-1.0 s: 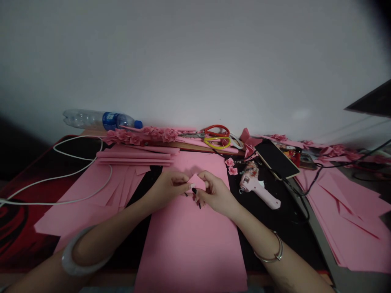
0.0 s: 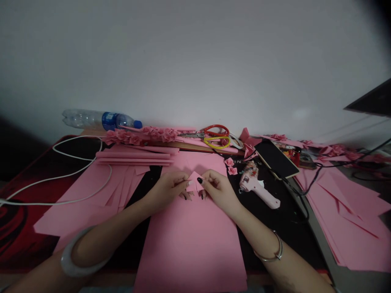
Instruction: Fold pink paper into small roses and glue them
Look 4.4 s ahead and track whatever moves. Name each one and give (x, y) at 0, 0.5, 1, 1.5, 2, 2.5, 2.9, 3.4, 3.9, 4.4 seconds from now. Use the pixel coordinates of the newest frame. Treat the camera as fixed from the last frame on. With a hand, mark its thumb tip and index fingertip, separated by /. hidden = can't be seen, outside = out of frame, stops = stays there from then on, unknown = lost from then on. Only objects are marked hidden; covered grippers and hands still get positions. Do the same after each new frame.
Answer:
left hand: (192, 182)/(189, 191) (193, 182)/(188, 190) (196, 184)/(187, 195) (190, 175)/(184, 185) (192, 177)/(191, 186) (191, 180)/(194, 188) (189, 180)/(193, 185) (190, 180)/(194, 185) stops
right hand: (199, 178)/(202, 184) (201, 177)/(206, 180) (195, 188)/(202, 195) (201, 178)/(207, 190) (202, 180)/(201, 174) (199, 182)/(197, 173) (202, 183)/(196, 170) stops

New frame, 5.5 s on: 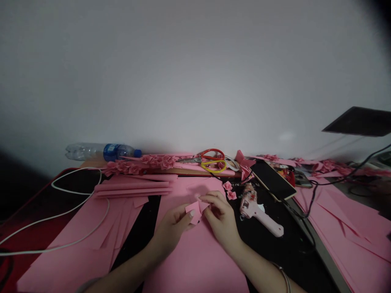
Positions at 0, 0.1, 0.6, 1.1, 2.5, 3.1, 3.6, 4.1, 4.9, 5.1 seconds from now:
small folded pink paper: (195, 212) (195, 212) (191, 215) (186, 213) (194, 223) (195, 226) (197, 218) (197, 208) (195, 210) (193, 210)
left hand: (198, 210)/(202, 212) (199, 211)/(203, 214) (198, 208)/(200, 209) (193, 206)/(196, 202) (200, 221)/(203, 227) (201, 223)/(207, 228) (199, 216)/(207, 215) (188, 206)/(191, 197) (187, 211)/(195, 203) (182, 211)/(192, 198)
right hand: (208, 208)/(197, 201) (208, 209)/(197, 203) (205, 212)/(196, 209) (204, 223)/(189, 203) (198, 213)/(208, 226) (198, 215)/(211, 226) (203, 206)/(214, 220) (203, 209)/(205, 220) (202, 216)/(199, 218) (201, 218)/(197, 219)

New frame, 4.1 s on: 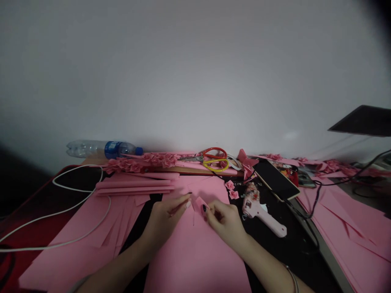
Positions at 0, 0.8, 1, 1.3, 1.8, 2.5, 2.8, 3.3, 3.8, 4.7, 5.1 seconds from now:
small folded pink paper: (199, 207) (197, 209) (195, 209) (194, 211) (197, 209) (196, 214) (196, 213) (195, 213) (196, 212) stops
left hand: (190, 205)/(193, 195) (189, 210)/(198, 202) (184, 210)/(194, 197) (182, 210)/(194, 196) (193, 203)/(197, 202) (197, 206)/(193, 227) (199, 210)/(193, 225) (200, 209)/(193, 223) (199, 208)/(194, 223) (199, 218)/(197, 227) (197, 213)/(196, 225)
right hand: (206, 208)/(208, 219) (204, 215)/(201, 217) (203, 217)/(199, 218) (200, 221)/(196, 219) (200, 211)/(202, 218) (200, 211)/(201, 218) (200, 211)/(200, 217) (199, 210)/(201, 217) (196, 214)/(201, 217) (194, 219)/(203, 216) (201, 208)/(202, 215)

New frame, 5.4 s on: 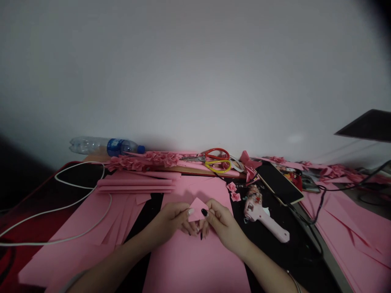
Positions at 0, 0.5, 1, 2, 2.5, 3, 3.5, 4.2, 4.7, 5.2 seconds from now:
small folded pink paper: (197, 210) (196, 213) (197, 209) (196, 210) (195, 216) (198, 219) (196, 221) (196, 220) (195, 220) (197, 216)
left hand: (196, 209)/(194, 225) (198, 212)/(195, 227) (197, 205)/(196, 218) (199, 207)/(202, 212) (198, 208)/(202, 210) (200, 211)/(204, 220) (201, 219)/(202, 228) (200, 217)/(205, 225) (201, 217)/(205, 220) (201, 213)/(204, 216)
right hand: (203, 210)/(205, 217) (200, 214)/(202, 222) (199, 221)/(200, 200) (209, 214)/(207, 219) (202, 214)/(206, 219) (206, 210)/(209, 218) (204, 210)/(209, 219) (205, 204)/(209, 212) (202, 211)/(207, 224) (207, 205)/(212, 217)

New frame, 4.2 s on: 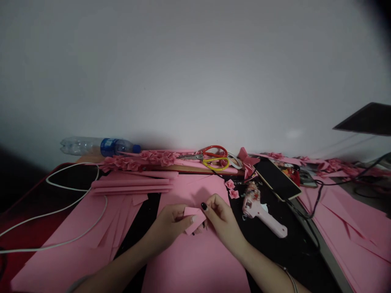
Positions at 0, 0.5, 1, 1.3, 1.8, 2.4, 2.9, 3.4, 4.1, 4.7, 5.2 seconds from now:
small folded pink paper: (194, 220) (193, 220) (195, 216) (198, 216) (195, 212) stops
left hand: (199, 217)/(204, 224) (199, 217)/(203, 219) (199, 213)/(203, 215) (198, 216)/(197, 222) (197, 210)/(192, 219) (197, 209)/(193, 217) (199, 216)/(185, 222) (200, 215)/(184, 220) (200, 215)/(179, 219) (200, 218)/(198, 223) (200, 215)/(201, 219)
right hand: (203, 203)/(208, 211) (200, 211)/(206, 223) (205, 204)/(210, 215) (208, 201)/(214, 213) (200, 215)/(206, 217) (199, 222)/(203, 230) (198, 225)/(202, 229) (201, 210)/(210, 218) (201, 215)/(211, 227) (201, 214)/(212, 226) (203, 209)/(209, 222)

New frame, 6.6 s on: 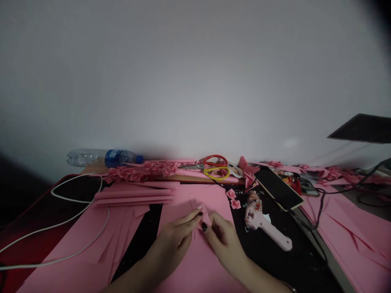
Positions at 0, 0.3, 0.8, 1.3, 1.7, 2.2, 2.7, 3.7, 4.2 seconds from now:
small folded pink paper: (203, 218) (199, 214) (194, 217) (193, 217) (194, 218) (195, 224) (193, 220) (194, 224) (194, 225)
left hand: (189, 233)/(208, 217) (194, 221)/(189, 191) (197, 217)/(201, 219) (196, 216)/(200, 220) (197, 217)/(199, 222) (202, 222)/(200, 233) (199, 218)/(199, 229) (203, 226)/(203, 230) (201, 224)/(202, 233)
right hand: (204, 225)/(212, 234) (205, 218)/(209, 231) (205, 226)/(196, 209) (205, 224)/(196, 210) (203, 221)/(202, 217) (203, 223)/(206, 230) (204, 229)/(202, 237) (201, 228)/(212, 242) (202, 228)/(212, 242)

